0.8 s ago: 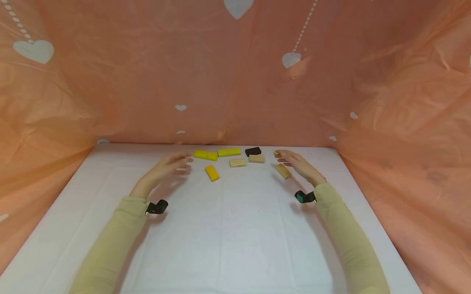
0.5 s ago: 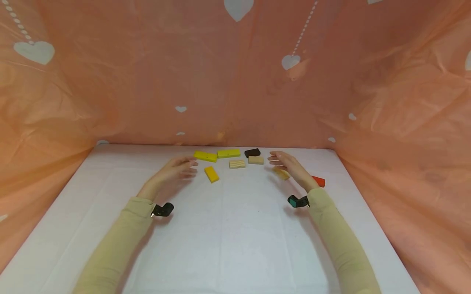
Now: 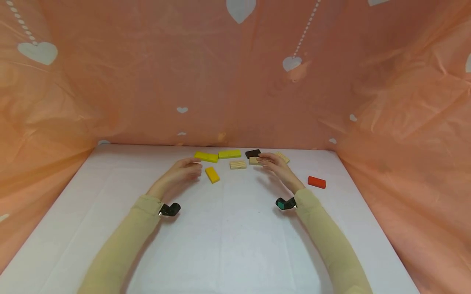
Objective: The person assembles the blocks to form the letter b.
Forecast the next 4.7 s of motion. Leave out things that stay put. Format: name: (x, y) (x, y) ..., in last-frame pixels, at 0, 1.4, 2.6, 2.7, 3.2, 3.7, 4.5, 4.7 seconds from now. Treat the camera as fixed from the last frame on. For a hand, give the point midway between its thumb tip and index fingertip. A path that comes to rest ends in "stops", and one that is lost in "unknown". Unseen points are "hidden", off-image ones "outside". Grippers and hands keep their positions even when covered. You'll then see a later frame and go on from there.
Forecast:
left hand: (197, 166) (209, 173) stops
right hand: (258, 159) (234, 162) (234, 163) (234, 163) (233, 164) (233, 165) (235, 163) (237, 162)

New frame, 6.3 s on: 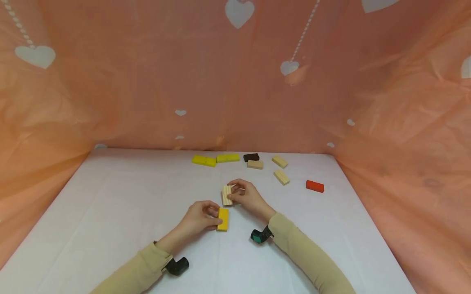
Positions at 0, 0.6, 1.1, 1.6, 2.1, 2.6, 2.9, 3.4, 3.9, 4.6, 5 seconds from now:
right hand: (225, 191) (224, 192) (222, 195) (221, 197) (221, 198) (222, 199) (222, 199) (221, 199) (224, 190) (229, 164) (228, 158)

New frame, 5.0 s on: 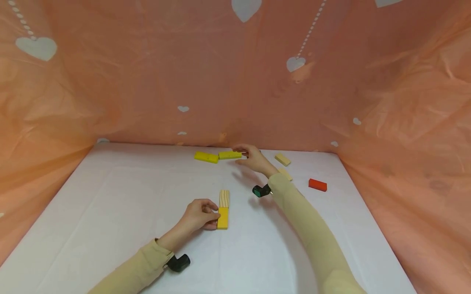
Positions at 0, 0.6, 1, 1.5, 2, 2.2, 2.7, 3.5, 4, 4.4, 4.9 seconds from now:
long lemon-yellow block: (230, 155) (230, 155) (230, 155) (230, 155) (229, 156) (229, 159) (228, 162) stops
right hand: (231, 155) (232, 154) (230, 155) (228, 155) (227, 156) (228, 157) (227, 162) (227, 165) (225, 165) (225, 162) (227, 161)

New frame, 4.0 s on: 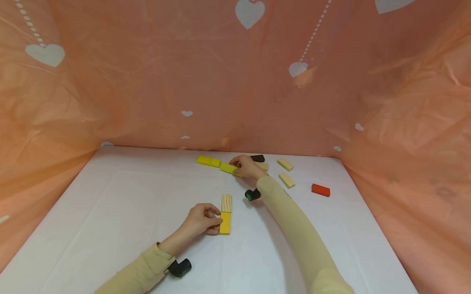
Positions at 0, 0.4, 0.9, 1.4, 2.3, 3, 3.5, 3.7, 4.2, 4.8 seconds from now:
long lemon-yellow block: (231, 170) (230, 167) (232, 167) (230, 172) (231, 179) (228, 180) stops
right hand: (227, 169) (228, 166) (229, 165) (229, 170) (229, 174) (226, 176) (225, 176) stops

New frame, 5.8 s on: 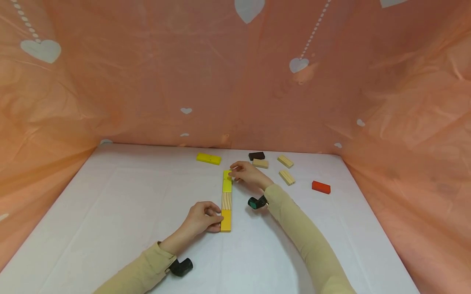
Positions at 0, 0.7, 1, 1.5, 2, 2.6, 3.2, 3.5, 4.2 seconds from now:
right hand: (226, 171) (225, 156) (221, 155) (214, 158) (213, 158) (214, 161) (215, 162) (215, 164) (221, 156)

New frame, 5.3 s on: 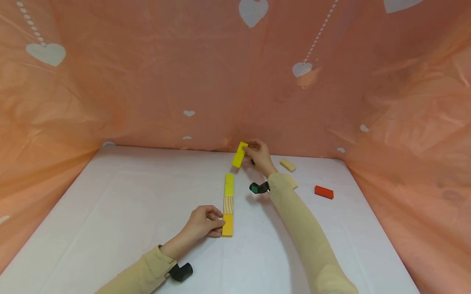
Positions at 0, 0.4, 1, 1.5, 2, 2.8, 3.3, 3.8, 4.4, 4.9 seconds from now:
long yellow block: (240, 154) (236, 159) (233, 162) stops
right hand: (241, 145) (237, 149) (233, 152) (230, 155) (229, 157) (229, 160) (229, 161) (229, 161) (230, 161) (232, 159)

